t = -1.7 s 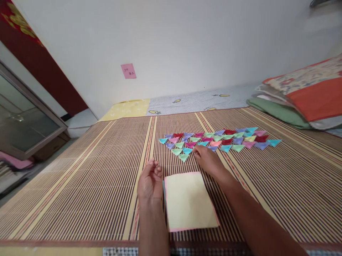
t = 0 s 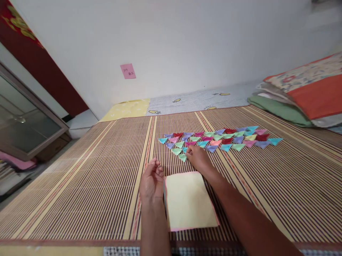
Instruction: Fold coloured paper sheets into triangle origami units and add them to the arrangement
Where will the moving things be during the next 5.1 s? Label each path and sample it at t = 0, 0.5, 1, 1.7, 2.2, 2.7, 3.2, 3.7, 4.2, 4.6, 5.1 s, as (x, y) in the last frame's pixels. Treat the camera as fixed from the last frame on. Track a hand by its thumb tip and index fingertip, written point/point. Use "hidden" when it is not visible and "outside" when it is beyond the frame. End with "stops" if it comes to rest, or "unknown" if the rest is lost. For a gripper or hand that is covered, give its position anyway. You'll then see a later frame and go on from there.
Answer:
pale yellow paper sheet: (190, 201) (190, 201) (190, 201) (187, 196) (206, 172) (188, 158) (200, 166) (188, 155) (186, 156) (188, 154) (183, 153)
left hand: (156, 161)/(155, 160) (153, 161)/(152, 160) (148, 162)/(147, 160) (151, 161)/(151, 160) (156, 154)/(161, 152) (174, 157)/(173, 151) (176, 160)/(174, 158) (189, 162)/(183, 157) (180, 156)/(177, 158) (178, 156)/(174, 155) (180, 156)/(177, 154)
right hand: (189, 154)/(187, 155) (192, 164)/(191, 166) (186, 225)/(178, 215) (172, 227)/(177, 214) (210, 162)/(204, 160) (197, 161)/(191, 152) (205, 154)/(199, 154) (195, 161)/(193, 167) (192, 160)/(189, 157) (198, 152)/(194, 153) (207, 160)/(198, 147)

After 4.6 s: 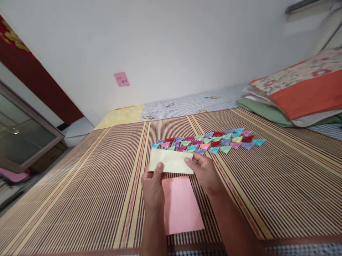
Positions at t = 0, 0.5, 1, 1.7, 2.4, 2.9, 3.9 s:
pale yellow paper sheet: (171, 161) (166, 161) (168, 156) (168, 158) (164, 159) (172, 160) (174, 169)
left hand: (165, 163)/(163, 162) (167, 163)/(165, 160) (171, 163)/(175, 164) (174, 165)/(176, 165) (167, 164)/(165, 162) (173, 165)/(173, 166) (169, 164)/(166, 170)
right hand: (183, 158)/(182, 159) (192, 166)/(184, 154) (184, 161)/(187, 168) (183, 163)/(185, 156) (182, 170)/(180, 171) (186, 165)/(183, 165) (190, 175)/(178, 171)

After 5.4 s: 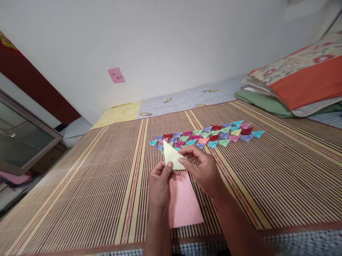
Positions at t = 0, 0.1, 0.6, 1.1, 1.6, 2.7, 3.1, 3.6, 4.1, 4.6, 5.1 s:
pale yellow paper sheet: (172, 157) (172, 157) (176, 156) (174, 156) (175, 157) (166, 158) (165, 158) (177, 162) (180, 164) stops
left hand: (173, 162)/(174, 166) (174, 162)/(174, 167) (178, 164)/(175, 164) (175, 161)/(173, 166) (176, 162)/(174, 166) (171, 161)/(166, 162) (166, 161)/(161, 161) (178, 164)/(177, 165) (180, 166)/(179, 162) (181, 165)/(180, 162) (179, 164)/(180, 169)
right hand: (181, 159)/(179, 154) (182, 158)/(180, 157) (183, 157)/(185, 159) (181, 159)/(184, 161) (178, 159)/(181, 164) (178, 168)/(185, 175) (185, 159)/(188, 168) (185, 156)/(184, 162) (182, 161)/(183, 164) (183, 158)/(185, 164) (187, 164)/(186, 164)

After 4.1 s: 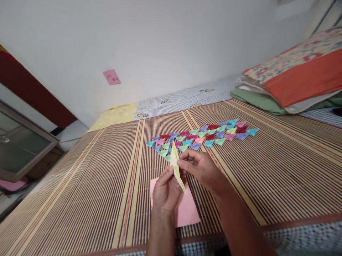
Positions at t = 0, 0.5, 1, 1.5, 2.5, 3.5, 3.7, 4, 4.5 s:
pale yellow paper sheet: (176, 165) (177, 165) (178, 165) (173, 163) (169, 166) (168, 166) (168, 166) (169, 168) (167, 170)
left hand: (176, 167)/(174, 163) (176, 166)/(176, 163) (175, 165)/(176, 170) (172, 161)/(177, 166) (170, 162)/(169, 160) (170, 164)/(168, 160) (167, 163)/(167, 160) (160, 162)/(164, 174) (162, 163)/(159, 171)
right hand: (177, 162)/(178, 165) (179, 159)/(181, 165) (183, 164)/(181, 165) (179, 161)/(176, 166) (173, 163)/(180, 169) (177, 167)/(188, 175) (171, 171)/(177, 175) (169, 169)/(175, 176) (175, 168)/(184, 178)

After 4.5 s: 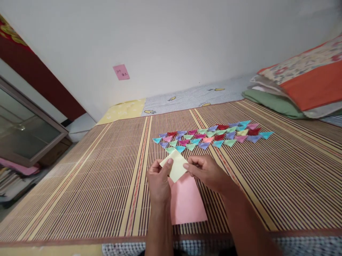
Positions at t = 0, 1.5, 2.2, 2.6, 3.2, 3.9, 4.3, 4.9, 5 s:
left hand: (172, 159)/(167, 166) (175, 158)/(172, 155) (172, 158)/(168, 155) (171, 160)/(177, 159) (171, 159)/(176, 161) (177, 167)/(180, 159) (182, 173)/(181, 159) (181, 168)/(179, 161) (182, 168)/(179, 162)
right hand: (184, 165)/(193, 175) (185, 155)/(185, 163) (187, 164)/(176, 159) (189, 157)/(182, 160) (184, 172)/(180, 163) (187, 163)/(182, 161) (187, 160)/(182, 161) (185, 172)/(181, 161) (185, 168)/(181, 162)

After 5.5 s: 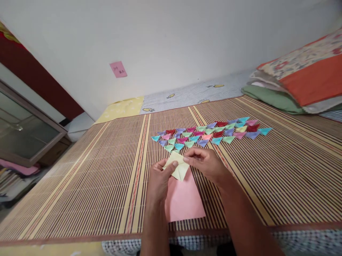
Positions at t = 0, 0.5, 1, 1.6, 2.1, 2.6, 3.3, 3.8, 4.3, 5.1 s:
left hand: (178, 160)/(179, 162) (181, 164)/(180, 164) (184, 165)/(182, 167) (179, 164)/(177, 167) (173, 159)/(170, 164) (176, 159)/(169, 165) (175, 158)/(167, 165) (176, 158)/(167, 165) (179, 158)/(171, 154) (170, 155)/(175, 163)
right hand: (184, 158)/(185, 161) (181, 158)/(181, 159) (182, 158)/(183, 161) (182, 160)/(184, 165) (182, 156)/(186, 163) (181, 156)/(186, 163) (181, 157)/(185, 165) (182, 157)/(186, 165) (179, 156)/(178, 155) (183, 152)/(185, 158)

